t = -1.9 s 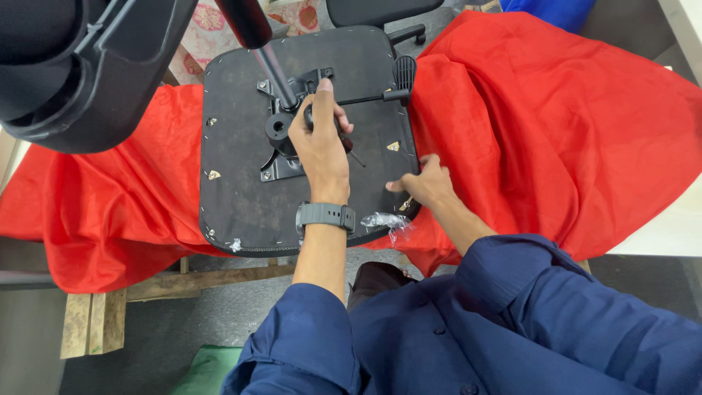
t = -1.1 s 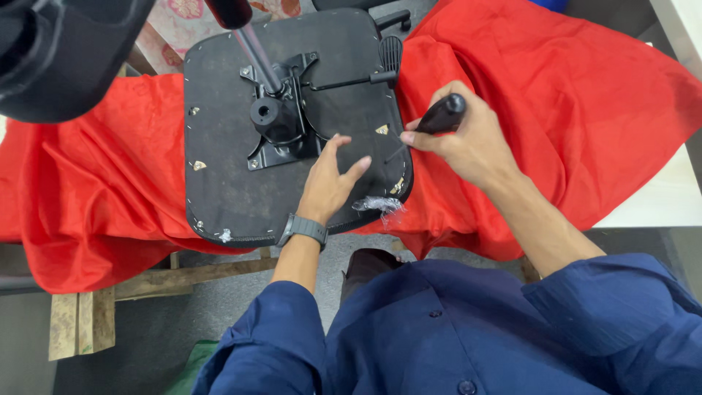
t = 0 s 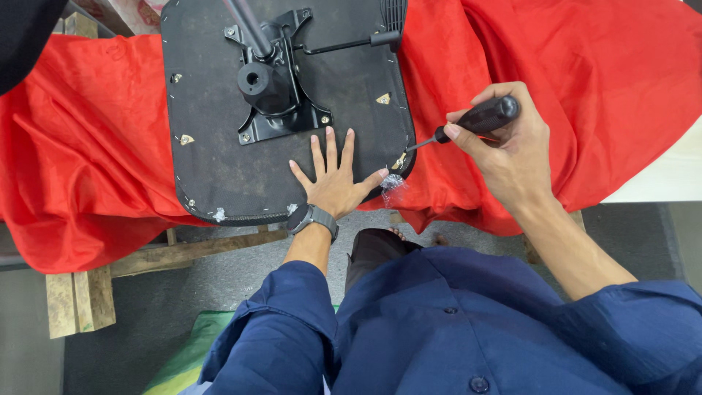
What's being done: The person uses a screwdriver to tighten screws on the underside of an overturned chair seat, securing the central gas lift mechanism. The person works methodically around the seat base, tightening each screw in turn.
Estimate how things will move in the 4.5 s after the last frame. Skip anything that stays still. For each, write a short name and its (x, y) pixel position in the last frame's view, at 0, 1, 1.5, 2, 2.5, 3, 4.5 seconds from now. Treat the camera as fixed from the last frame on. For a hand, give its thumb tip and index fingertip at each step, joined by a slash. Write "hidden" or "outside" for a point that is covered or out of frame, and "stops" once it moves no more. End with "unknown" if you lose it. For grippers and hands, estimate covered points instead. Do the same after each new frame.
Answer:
black-handled screwdriver: (466, 125) (444, 116) (430, 105) (420, 107) (430, 116) (417, 102) (414, 125)
right hand: (452, 125)/(477, 104) (422, 108)/(450, 83) (412, 98)/(438, 89) (431, 76)/(407, 69) (400, 106)/(430, 95) (413, 83)/(402, 77) (382, 103)/(405, 114)

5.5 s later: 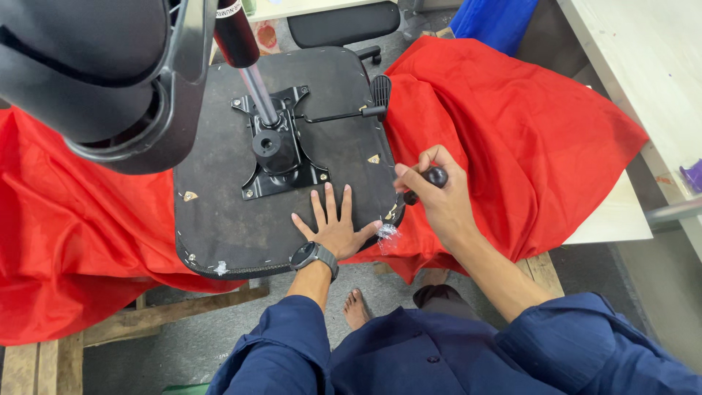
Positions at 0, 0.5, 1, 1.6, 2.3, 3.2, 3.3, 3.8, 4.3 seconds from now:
black-handled screwdriver: (423, 187) (410, 179) (415, 192) (401, 190) (407, 180) (399, 180) (397, 184) (404, 182) (405, 191)
right hand: (401, 167)/(424, 174) (398, 175)/(401, 160) (386, 178)/(417, 180) (372, 188)/(400, 177) (389, 181)/(391, 171) (378, 179)/(378, 163) (368, 185)/(377, 175) (377, 178)/(386, 176) (375, 189)/(401, 184)

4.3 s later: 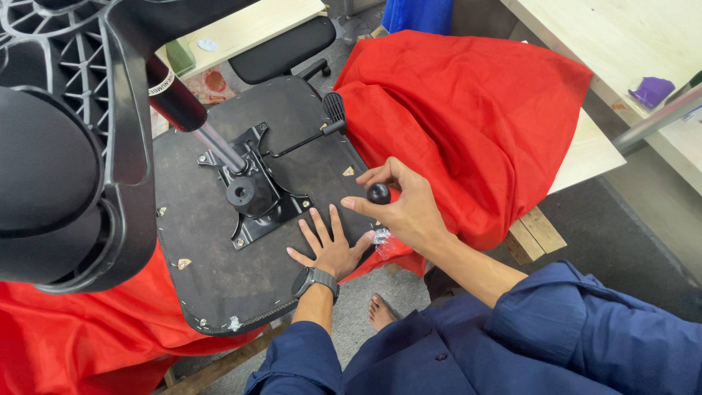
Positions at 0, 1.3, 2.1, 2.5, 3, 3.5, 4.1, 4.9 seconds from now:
black-handled screwdriver: (378, 196) (393, 206) (389, 195) (373, 191) (387, 206) (384, 203) (364, 213) (376, 189)
right hand: (349, 203)/(373, 191) (358, 207)/(385, 198) (354, 196)/(374, 190) (355, 201)/(361, 188) (358, 214)/(381, 199) (363, 205)/(365, 195) (350, 229)/(351, 211) (358, 200)/(359, 191)

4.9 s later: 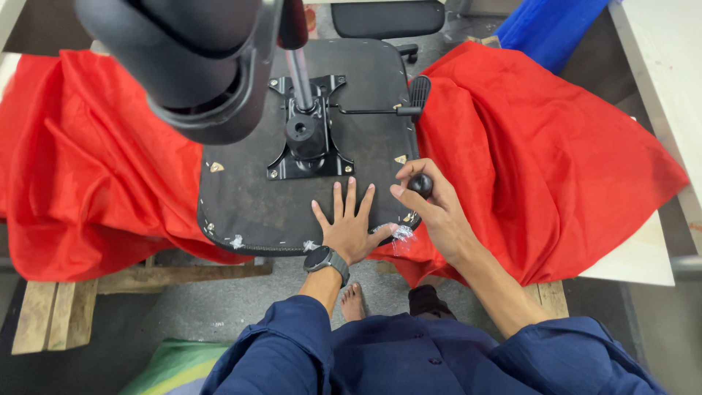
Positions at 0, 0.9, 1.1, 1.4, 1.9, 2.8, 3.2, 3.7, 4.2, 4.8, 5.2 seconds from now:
black-handled screwdriver: (419, 189) (429, 193) (432, 190) (426, 188) (426, 184) (427, 207) (429, 195) (432, 199) (437, 207) (429, 204) (424, 194)
left hand: (396, 230)/(369, 188) (388, 218)/(371, 194) (388, 222)/(369, 196) (379, 213)/(365, 193) (373, 216)/(361, 198) (379, 236)/(348, 189) stops
right hand: (397, 192)/(402, 184) (398, 204)/(416, 199) (403, 200)/(415, 197) (406, 205)/(412, 196) (402, 195)/(405, 185) (396, 197)/(419, 204) (409, 196)/(418, 182) (415, 201)/(425, 182) (406, 192)/(430, 199) (400, 197)/(430, 193) (405, 200)/(410, 177)

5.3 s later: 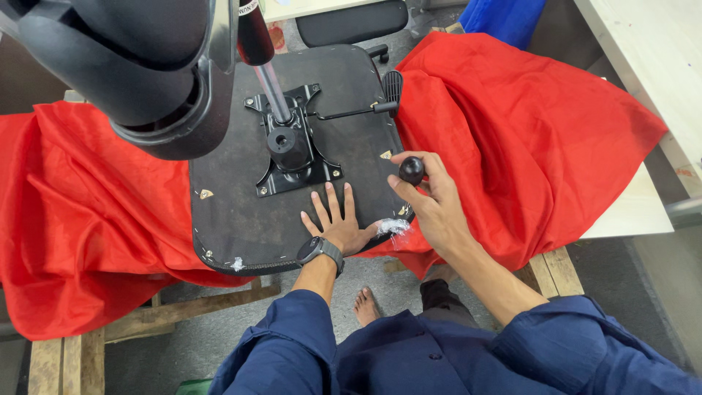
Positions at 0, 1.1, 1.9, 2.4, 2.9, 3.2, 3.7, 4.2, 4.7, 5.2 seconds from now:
black-handled screwdriver: (410, 174) (422, 181) (428, 192) (407, 185) (414, 177) (428, 192) (419, 179) (427, 175) (425, 183) (427, 191)
right hand: (391, 180)/(396, 163) (388, 172)/(411, 170) (394, 179)/(420, 184) (384, 192)/(403, 176) (395, 187)/(397, 161) (393, 187)/(423, 181) (397, 186)/(408, 171) (414, 178)/(418, 154) (401, 187)/(421, 172) (392, 186)/(418, 186)

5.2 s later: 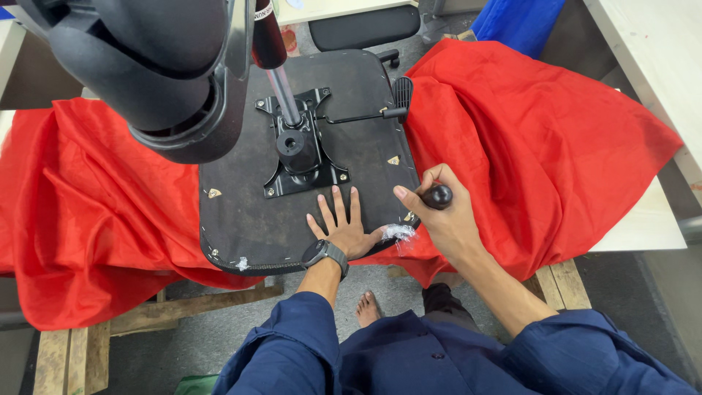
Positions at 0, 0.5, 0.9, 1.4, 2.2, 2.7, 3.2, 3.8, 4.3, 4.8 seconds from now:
black-handled screwdriver: (433, 199) (421, 197) (429, 186) (444, 205) (430, 199) (444, 210) (431, 208) (426, 200) (367, 192) (298, 207)
left hand: (386, 232)/(352, 190) (387, 232)/(352, 190) (386, 231)/(351, 190) (387, 231)/(352, 191) (387, 231)/(353, 190) (387, 232)/(353, 188) (398, 163)/(413, 163) (454, 186)/(440, 178) (334, 133)/(364, 164) (260, 147)/(280, 174)
right hand: (398, 193)/(424, 193) (394, 204)/(417, 190) (407, 196)/(424, 158) (409, 199)/(437, 194) (405, 209)/(422, 184) (410, 197)/(437, 201) (403, 208)/(422, 201) (415, 203)/(407, 194) (384, 229)/(387, 231) (318, 241)/(327, 238)

